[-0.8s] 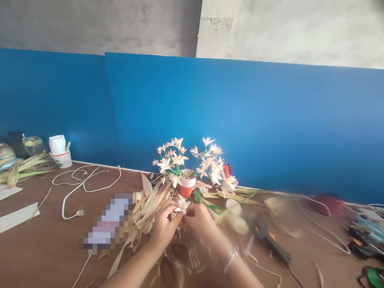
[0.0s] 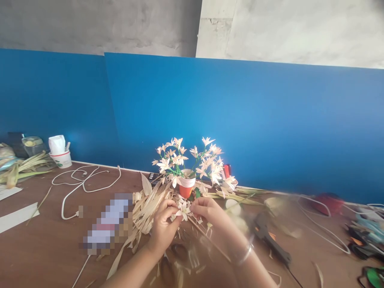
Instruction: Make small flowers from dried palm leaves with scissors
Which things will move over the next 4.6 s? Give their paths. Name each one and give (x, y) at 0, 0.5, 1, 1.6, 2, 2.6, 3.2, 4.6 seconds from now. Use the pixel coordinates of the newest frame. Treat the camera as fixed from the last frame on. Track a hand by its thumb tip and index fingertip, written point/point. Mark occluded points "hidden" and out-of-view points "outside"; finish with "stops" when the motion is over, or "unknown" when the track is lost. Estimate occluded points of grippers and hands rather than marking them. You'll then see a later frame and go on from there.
small dried-leaf flower: (184, 210) (186, 215) (186, 214) (182, 212) (187, 215) (190, 222) (184, 211) (181, 202)
left hand: (179, 213)/(181, 219) (181, 216)/(185, 219) (181, 217)/(183, 219) (181, 212)/(181, 215) (184, 217)/(187, 220) (187, 221)/(190, 228) (181, 214)/(182, 219) (182, 208)/(185, 212)
right hand: (189, 209)/(193, 213) (189, 206)/(190, 209) (192, 201)/(191, 209) (186, 221)/(188, 223) (192, 204)/(192, 209) (193, 216)/(195, 218) (191, 207)/(193, 216) (183, 214)/(181, 218)

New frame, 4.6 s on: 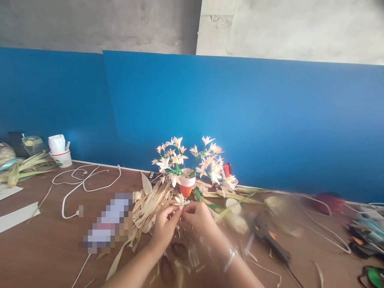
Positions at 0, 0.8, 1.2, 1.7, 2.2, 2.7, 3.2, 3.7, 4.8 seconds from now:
small dried-leaf flower: (181, 202) (179, 204) (179, 204) (192, 201) hidden hidden hidden hidden hidden
left hand: (182, 208)/(185, 212) (182, 207)/(181, 213) (182, 208)/(185, 214) (171, 202)/(172, 203) (167, 199)/(169, 196) (166, 201)/(168, 196) (167, 201)/(174, 198) (164, 200)/(171, 197) (181, 211)/(184, 219)
right hand: (183, 214)/(181, 217) (182, 216)/(180, 218) (183, 215)/(181, 220) (193, 209)/(191, 211) (196, 214)/(189, 213) (193, 205)/(189, 208) (206, 212)/(200, 211) (191, 208)/(184, 208) (218, 213)/(214, 217)

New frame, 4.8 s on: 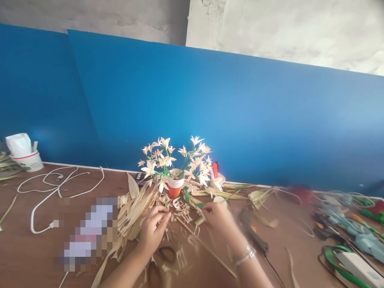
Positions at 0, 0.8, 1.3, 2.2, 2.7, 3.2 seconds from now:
dark-handled scissors: (157, 259) (157, 259) (157, 259) (158, 250) (167, 238) (175, 238)
broad dried palm leaf piece: hidden hidden hidden (142, 200) (138, 207) (137, 212)
left hand: (170, 214)/(173, 221) (173, 220)/(182, 217) (169, 218)/(175, 219) (143, 211)/(141, 209) (138, 210)/(136, 210) (136, 207)/(134, 207)

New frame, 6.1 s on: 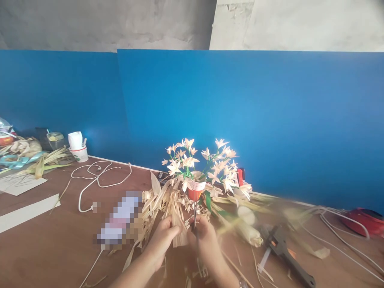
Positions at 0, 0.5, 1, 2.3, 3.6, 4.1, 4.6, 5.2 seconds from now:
dark-handled scissors: (195, 223) (201, 226) (205, 225) (194, 241) (195, 242) (194, 239) (194, 242) (197, 248)
broad dried palm leaf piece: (178, 228) (190, 212) (184, 215) (181, 215) (179, 213) stops
left hand: (184, 227)/(188, 222) (201, 218)/(199, 213) (190, 209)/(189, 213) (187, 207)/(186, 208) stops
right hand: (187, 232)/(189, 225) (195, 228)/(195, 218) (197, 232)/(199, 231) (186, 246)/(189, 253) (186, 246)/(190, 256) (188, 245)/(192, 257) (192, 250)/(198, 262) (192, 257)/(199, 268)

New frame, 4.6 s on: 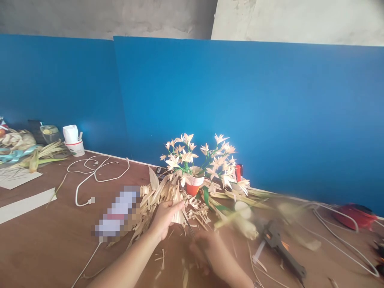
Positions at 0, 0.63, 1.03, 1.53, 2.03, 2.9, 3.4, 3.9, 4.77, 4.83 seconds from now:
dark-handled scissors: (192, 235) (194, 241) (197, 251) (201, 250) (206, 243) (194, 236) stops
left hand: (185, 201)/(184, 208) (184, 199)/(183, 205) (181, 196)/(180, 199) (181, 196)/(181, 200) (180, 197)/(179, 201) (186, 202)/(186, 206) (187, 203)/(185, 207) (186, 201)/(186, 206) stops
right hand: (189, 243)/(195, 255) (189, 250)/(196, 260) (199, 277)/(210, 287) (198, 242)/(205, 259) (201, 236)/(210, 254) (190, 251)/(193, 258) (190, 251)/(193, 258) (193, 250)/(196, 258) stops

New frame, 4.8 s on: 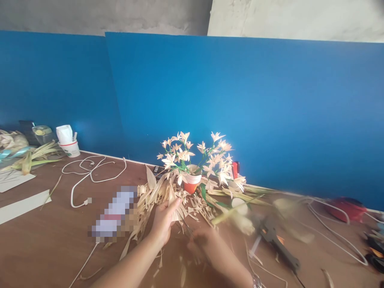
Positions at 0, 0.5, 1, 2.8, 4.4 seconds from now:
right hand: (190, 246)/(193, 255) (190, 246)/(193, 254) (182, 242)/(187, 253) (194, 242)/(201, 255) (182, 235)/(184, 248)

